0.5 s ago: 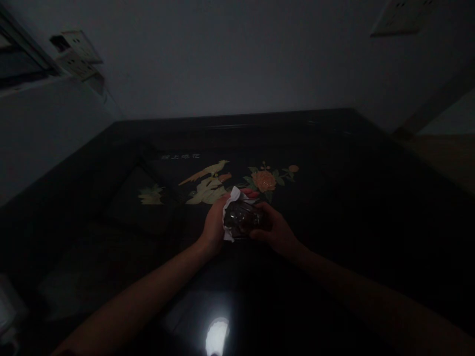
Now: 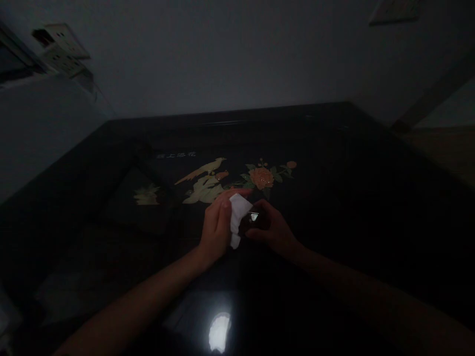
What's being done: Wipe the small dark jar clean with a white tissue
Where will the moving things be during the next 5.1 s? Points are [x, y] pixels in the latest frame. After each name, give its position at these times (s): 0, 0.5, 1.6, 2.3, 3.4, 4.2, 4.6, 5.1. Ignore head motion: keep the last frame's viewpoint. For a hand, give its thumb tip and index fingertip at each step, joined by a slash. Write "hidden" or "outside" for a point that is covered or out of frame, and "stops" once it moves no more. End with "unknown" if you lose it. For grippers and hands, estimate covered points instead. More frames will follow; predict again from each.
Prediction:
small dark glass jar: [251, 219] [240, 217] [252, 212] [244, 207] [245, 212] [252, 217] [242, 214] [251, 217]
white tissue: [237, 215] [225, 218] [238, 212] [226, 206] [230, 207] [239, 215] [226, 206] [238, 213]
left hand: [228, 197]/[247, 193] [229, 196]/[246, 191] [231, 199]/[245, 191] [219, 185]/[237, 183] [225, 190]/[242, 188] [230, 201]/[249, 199] [228, 188]/[248, 189] [227, 199]/[248, 192]
right hand: [242, 235]/[251, 214] [246, 233]/[246, 210] [241, 220]/[245, 201] [250, 225]/[247, 203] [246, 222]/[243, 207] [241, 231]/[248, 209] [248, 223]/[244, 213] [247, 224]/[243, 207]

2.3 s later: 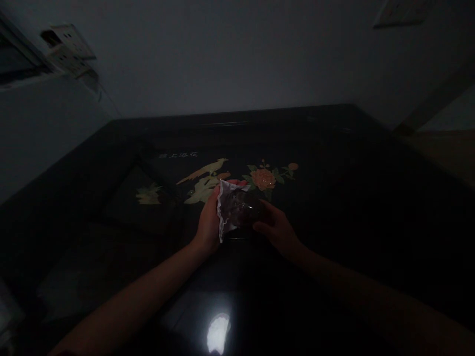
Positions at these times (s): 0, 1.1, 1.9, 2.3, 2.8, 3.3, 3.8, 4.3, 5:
small dark glass jar: [245, 208] [245, 212] [252, 218] [242, 215] [252, 218] [247, 217] [243, 209] [254, 204] [247, 213]
white tissue: [226, 207] [231, 208] [239, 216] [227, 206] [239, 214] [231, 209] [228, 203] [240, 206] [234, 200]
left hand: [220, 185]/[238, 183] [226, 190]/[243, 188] [231, 201]/[250, 200] [229, 188]/[249, 190] [228, 199]/[249, 192] [229, 191]/[247, 191] [225, 188]/[235, 191] [237, 208]/[242, 188] [226, 190]/[242, 193]
right hand: [251, 226]/[248, 204] [246, 223]/[244, 208] [241, 232]/[248, 210] [249, 223]/[245, 214] [247, 225]/[244, 207] [247, 228]/[247, 211] [250, 220]/[248, 208] [248, 220]/[254, 206] [247, 226]/[255, 208]

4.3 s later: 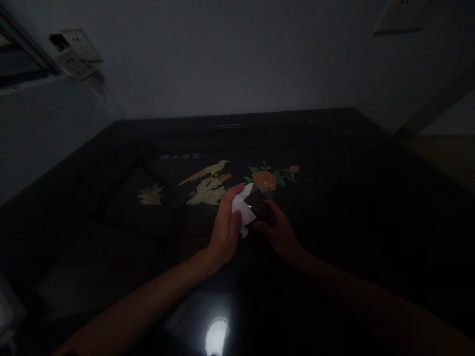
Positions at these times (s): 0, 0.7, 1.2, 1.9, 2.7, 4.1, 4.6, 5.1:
small dark glass jar: [256, 206] [249, 214] [258, 212] [252, 211] [247, 218] [249, 215] [253, 217] [248, 216]
left hand: [240, 210]/[244, 189] [229, 191]/[245, 195] [239, 207]/[250, 190] [233, 192]/[246, 197] [241, 196]/[253, 200] [227, 198]/[242, 198] [231, 202]/[248, 194] [241, 197]/[249, 202]
right hand: [250, 222]/[256, 208] [250, 228]/[257, 210] [251, 224]/[259, 213] [248, 228]/[259, 212] [250, 230]/[258, 215] stops

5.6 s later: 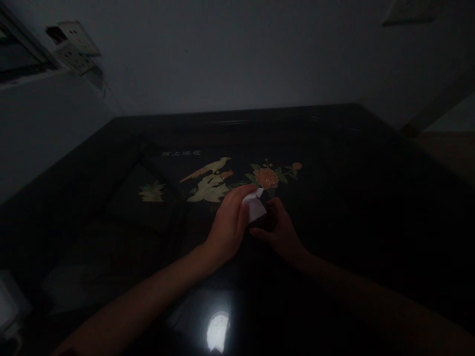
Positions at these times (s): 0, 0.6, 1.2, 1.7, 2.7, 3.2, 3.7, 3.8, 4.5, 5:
small dark glass jar: [262, 218] [250, 213] [262, 202] [269, 203] [282, 205] [277, 202] [277, 202] [277, 202] [278, 202] [281, 211]
white tissue: [254, 207] [240, 198] [231, 198] [265, 211] [270, 210] [266, 212] [270, 215] [267, 211] [267, 214] [269, 216]
left hand: [249, 203]/[259, 191] [244, 191]/[255, 192] [225, 184]/[236, 181] [269, 237]/[270, 193] [262, 234]/[280, 201] [253, 232]/[269, 204] [260, 235]/[285, 207] [259, 231]/[281, 202] [254, 233]/[275, 201] [259, 234]/[280, 202]
right hand: [246, 230]/[263, 212] [251, 226]/[260, 209] [275, 197]/[263, 194] unknown

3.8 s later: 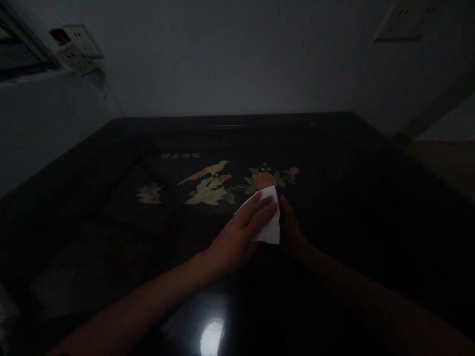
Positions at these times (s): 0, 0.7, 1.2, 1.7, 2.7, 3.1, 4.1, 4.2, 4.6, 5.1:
small dark glass jar: [275, 206] [275, 206] [278, 215] [276, 209] [278, 209] [272, 205] [278, 214] stops
white tissue: [265, 215] [265, 218] [267, 220] [262, 223] [265, 227] [266, 230] [266, 222] [264, 219] [259, 224] [270, 229]
left hand: [256, 235]/[279, 206] [251, 236]/[273, 205] [257, 238]/[277, 206] [258, 239]/[274, 214] [262, 240]/[276, 220] [266, 244]/[285, 219] [264, 237]/[281, 210] [263, 233]/[278, 207] [258, 236]/[273, 214] [265, 241]/[286, 215]
right hand: [278, 196]/[259, 199] [285, 190]/[266, 196] [279, 196]/[262, 200] [286, 191]/[268, 198] [290, 189]/[270, 197] [283, 193]/[264, 201] [281, 195]/[263, 201] [280, 194]/[263, 199] [286, 192]/[270, 199] [283, 196]/[266, 203]

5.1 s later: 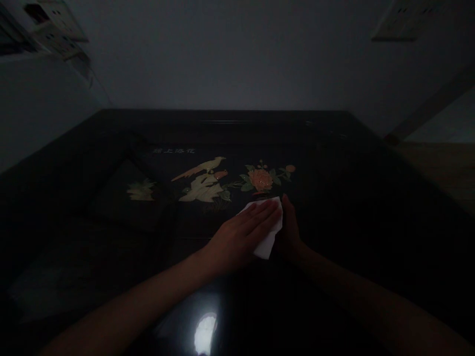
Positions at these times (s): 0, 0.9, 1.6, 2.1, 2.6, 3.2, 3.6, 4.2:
small dark glass jar: [273, 209] [271, 212] [272, 212] [271, 213] [263, 200] [274, 214] [270, 202] hidden
white tissue: [266, 226] [256, 210] [253, 214] [256, 215] [260, 224] [258, 216] [264, 229] [262, 225]
left hand: [261, 239]/[283, 213] [255, 219]/[270, 197] [254, 225]/[272, 203] [253, 223]/[269, 200] [261, 239]/[280, 216] [259, 230]/[277, 207] [262, 244]/[281, 222] [263, 238]/[283, 213]

